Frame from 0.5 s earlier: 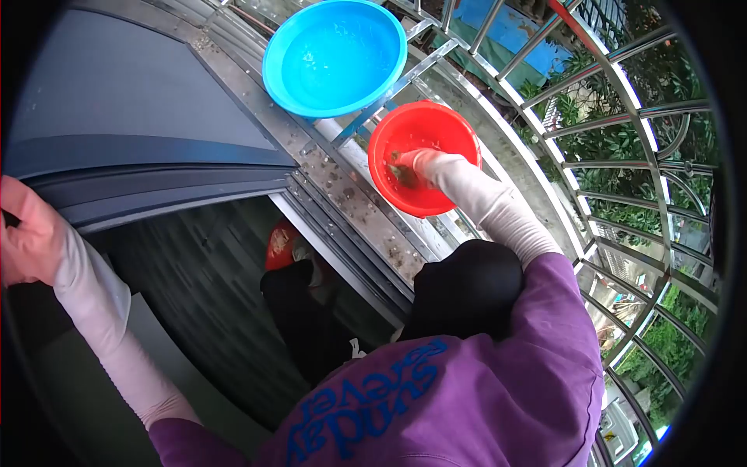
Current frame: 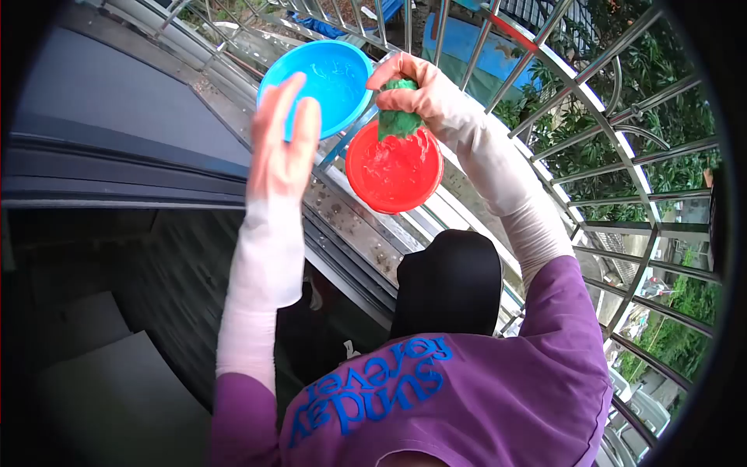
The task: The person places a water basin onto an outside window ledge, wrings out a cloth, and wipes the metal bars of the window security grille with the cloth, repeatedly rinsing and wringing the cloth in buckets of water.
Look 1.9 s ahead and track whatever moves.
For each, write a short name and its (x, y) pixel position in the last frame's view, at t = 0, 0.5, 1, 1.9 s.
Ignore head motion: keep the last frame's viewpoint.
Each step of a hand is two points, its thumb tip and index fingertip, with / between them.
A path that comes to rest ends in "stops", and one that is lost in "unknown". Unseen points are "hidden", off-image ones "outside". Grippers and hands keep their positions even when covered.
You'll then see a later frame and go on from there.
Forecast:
green cloth: (398, 111) (401, 133) (403, 147) (472, 163)
left hand: (302, 105)/(296, 84) (373, 100)/(391, 98) (395, 108)/(404, 117) (454, 70)/(496, 108)
right hand: (379, 101)/(378, 90) (385, 123)/(391, 120) (403, 110)/(401, 114) (544, 157)/(547, 145)

